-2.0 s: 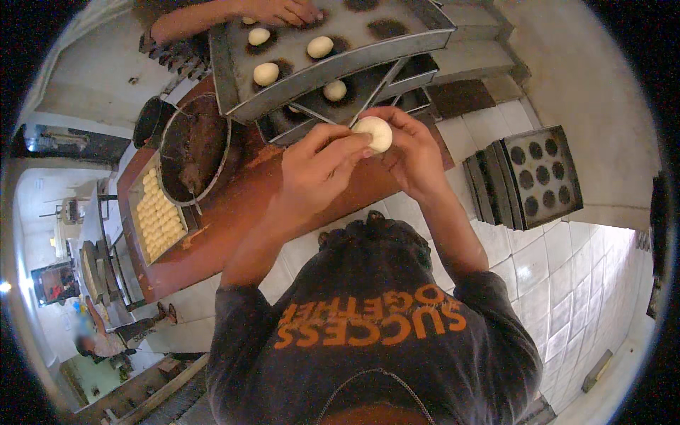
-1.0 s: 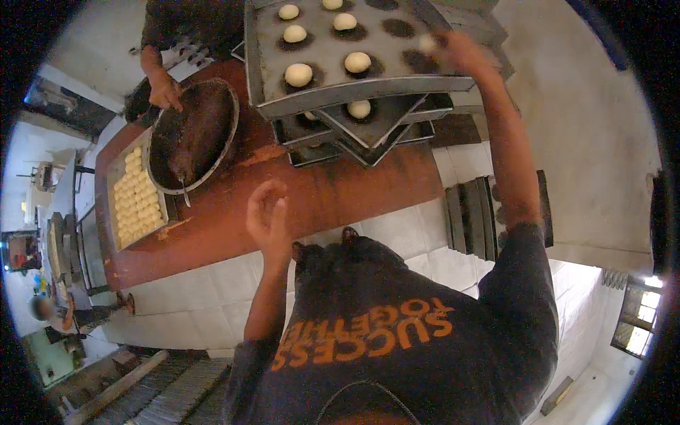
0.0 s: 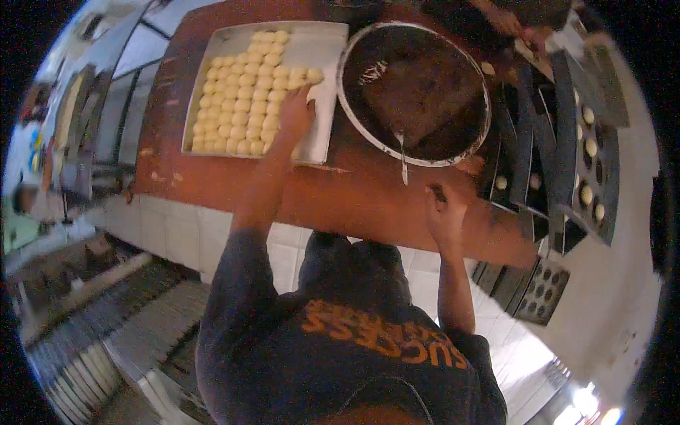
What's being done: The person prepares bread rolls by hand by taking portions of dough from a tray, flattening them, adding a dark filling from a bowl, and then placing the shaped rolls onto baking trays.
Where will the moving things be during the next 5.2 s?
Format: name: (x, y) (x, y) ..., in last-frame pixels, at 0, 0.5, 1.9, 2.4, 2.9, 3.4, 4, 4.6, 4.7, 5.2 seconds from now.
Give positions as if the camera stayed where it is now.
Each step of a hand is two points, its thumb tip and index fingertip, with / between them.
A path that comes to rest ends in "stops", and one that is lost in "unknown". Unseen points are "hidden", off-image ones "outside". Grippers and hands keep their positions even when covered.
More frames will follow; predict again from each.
pale dough ball: (313, 75) (300, 93) (337, 180) (367, 150) (313, 110) (456, 184) (507, 239) (490, 247) (486, 251) (525, 269)
metal spoon: (404, 161) (400, 148) (431, 139) (396, 156) (412, 135) (421, 159) stops
left hand: (310, 99)/(308, 86) (306, 96)/(304, 82) (336, 180)/(335, 179) (353, 143)/(367, 144) (290, 113)/(303, 105) (450, 195)/(460, 177) (513, 241)/(509, 227) (493, 248)/(495, 239) (495, 256)/(495, 246) (529, 270)/(527, 260)
right hand: (429, 189)/(434, 182) (400, 169)/(411, 157) (441, 143)/(435, 139) (417, 159)/(413, 149) (420, 148)/(416, 134) (465, 198)/(467, 187) (508, 253)/(517, 244) (489, 261)/(503, 254) (488, 262)/(500, 255) (528, 280)/(535, 278)

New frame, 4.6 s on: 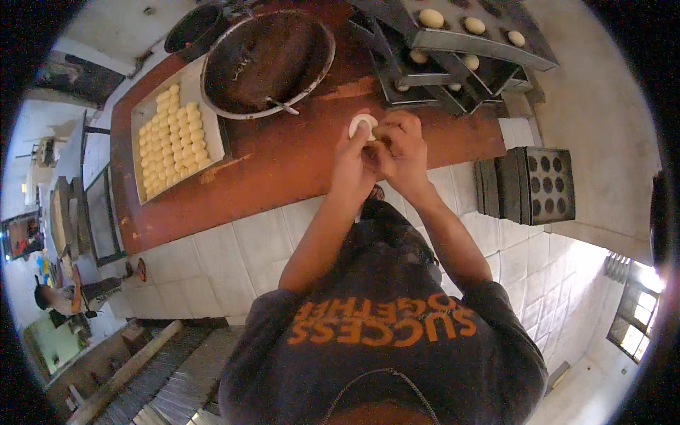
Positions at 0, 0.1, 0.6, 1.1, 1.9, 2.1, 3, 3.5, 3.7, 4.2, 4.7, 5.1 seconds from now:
pale dough ball: (362, 126) (364, 134) (456, 138) (510, 141) (537, 140) (537, 138) outside (489, 3) hidden hidden hidden hidden
metal baking tray with nine dark spots: (549, 185) (549, 185) (549, 185) (549, 185) (549, 185) (549, 185) (549, 185) (549, 185) (549, 185) (549, 185) (555, 183) (608, 176)
left hand: (363, 125)/(370, 118) (375, 132)/(379, 127) (462, 136)/(459, 132) (510, 146)/(506, 140) (535, 151)/(541, 137) (537, 146)/(544, 138) (417, 123)/(411, 110) (418, 127)/(413, 116) (451, 131)/(448, 121) (448, 197)/(444, 194) (459, 186)/(455, 180) (445, 192)/(443, 188)
right hand: (377, 141)/(381, 124) (378, 145)/(382, 128) (469, 149)/(474, 140) (518, 152)/(522, 146) (540, 132)/(532, 126) (541, 131)/(531, 128) outside (501, 4)/outside (557, 47)/(555, 39) (557, 191)/(564, 191) (576, 205)/(575, 203) (608, 222)/(611, 216)

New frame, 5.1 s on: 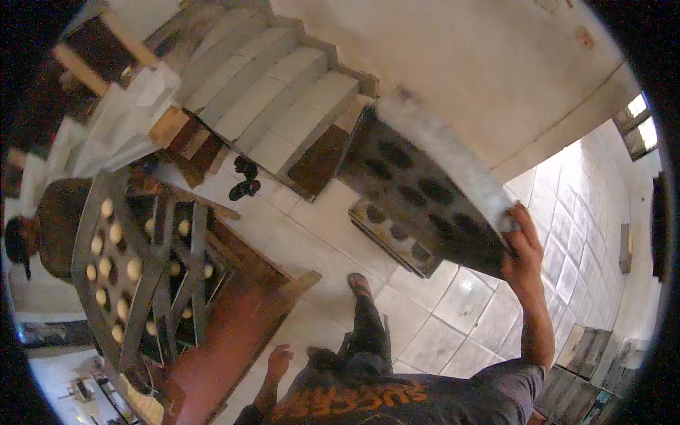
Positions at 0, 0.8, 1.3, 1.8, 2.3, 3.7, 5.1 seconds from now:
pale dough ball: hidden hidden hidden (164, 404) outside (155, 402) (158, 406)
metal spoon: (149, 390) (149, 390) (149, 390) (147, 389) (145, 371) (149, 397) (152, 395)
metal baking tray with nine dark spots: (430, 189) (89, 282) (98, 267) stops
left hand: (289, 352)/(288, 346) (231, 414)/(228, 408) (189, 422)/(187, 419) (164, 402)/(164, 402) (158, 424)/(161, 422) (153, 404)/(154, 399) (153, 403)/(153, 395)
right hand: (508, 239)/(509, 226) (120, 267)/(119, 244) (105, 339)/(96, 328) (153, 384)/(149, 378) (150, 368)/(148, 362) (153, 395)/(150, 392) (161, 412)/(152, 404)

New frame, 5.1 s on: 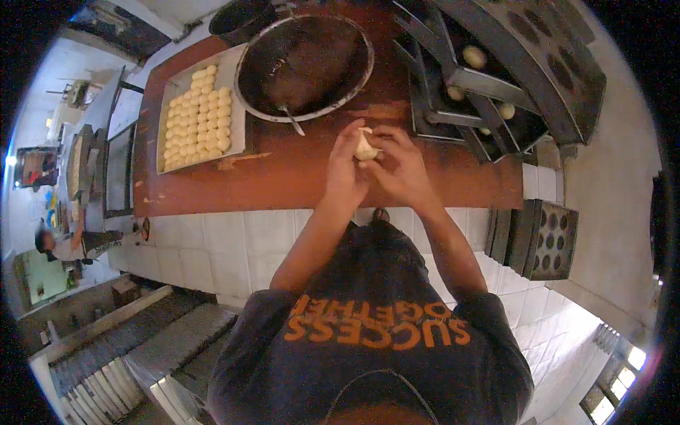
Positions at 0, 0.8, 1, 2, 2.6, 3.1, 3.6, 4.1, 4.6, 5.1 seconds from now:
pale dough ball: (365, 147) (332, 154) (291, 161) (273, 168) (310, 152) (340, 139) (386, 153) (444, 169) (567, 77) (549, 74)
left hand: (355, 135)/(363, 126) (326, 160)/(334, 150) (293, 163)/(301, 155) (268, 166)/(284, 162) (307, 156)/(319, 151) (347, 153)/(348, 136) (375, 161)/(379, 152) (442, 178)/(431, 133) (380, 176)/(376, 167) (294, 177)/(294, 173)
right hand: (369, 157)/(373, 136) (336, 173)/(337, 151) (301, 179)/(294, 162) (275, 182)/(271, 173) (316, 167)/(313, 154) (356, 164)/(363, 148) (411, 140)/(391, 132) (477, 163)/(453, 155) (574, 92)/(575, 71) (579, 99)/(583, 87)

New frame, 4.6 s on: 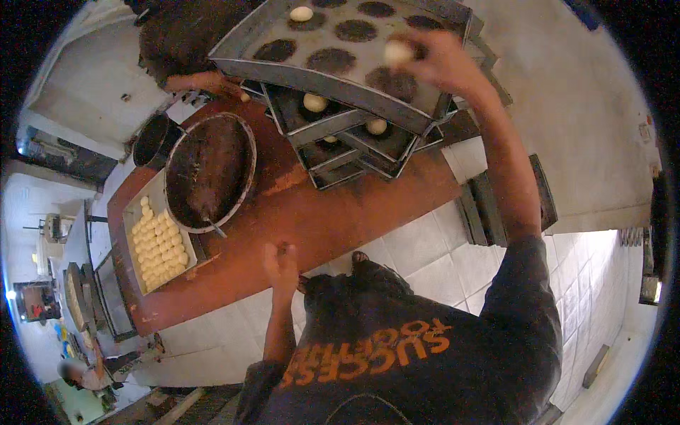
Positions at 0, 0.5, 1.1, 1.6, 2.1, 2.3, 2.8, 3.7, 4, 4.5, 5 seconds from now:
pale dough ball: (398, 53) (383, 76) stops
pale dough ball: hidden hidden (172, 277) (151, 281) (211, 292) (220, 285) (209, 270) (172, 254) (192, 248) (259, 243) (283, 232)
metal spoon: (216, 227) (216, 227) (213, 228) (221, 209) (219, 212) (219, 213) (217, 217) (208, 223) (215, 222) stops
left hand: (290, 248)/(285, 241) (234, 273)/(233, 269) (185, 267)/(182, 268) (145, 280)/(147, 276) (206, 295)/(200, 283) (224, 292)/(220, 285) (207, 272)/(212, 268) (171, 262)/(171, 251) (191, 267)/(190, 240) (246, 241)/(251, 229) (283, 233)/(295, 225)
right hand: (409, 64)/(401, 40) (398, 74)/(397, 57) (230, 238)/(235, 223) (227, 215)/(224, 202) (256, 172)/(257, 167) (246, 178)/(249, 175) (217, 218)/(219, 217) (203, 228)/(201, 220) (198, 242)/(195, 232) (267, 256)/(257, 242) (296, 253)/(293, 237)

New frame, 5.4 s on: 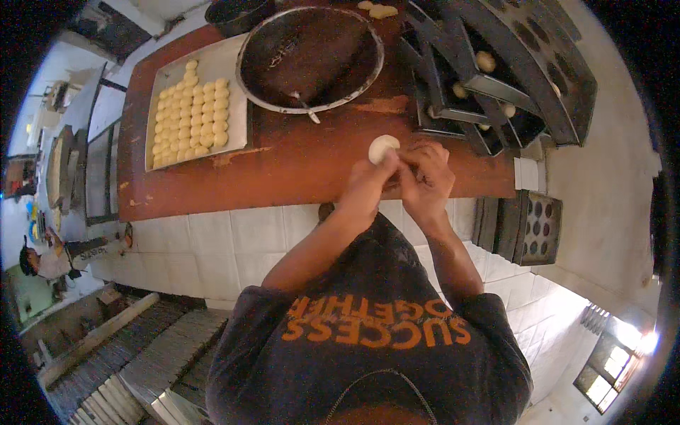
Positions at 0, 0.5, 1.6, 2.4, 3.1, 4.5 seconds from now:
pale dough ball: (385, 150) (341, 156) (495, 178) (526, 199) (611, 120) hidden
left hand: (388, 150)/(395, 146) (343, 158)/(357, 154) (495, 185)/(493, 177) (518, 208)/(530, 206) (449, 189)/(445, 180) (227, 143)/(227, 141)
right hand: (393, 167)/(400, 153) (353, 173)/(355, 161) (501, 195)/(509, 189) (538, 194)/(524, 186) (598, 134)/(591, 112) (316, 119)/(331, 105)

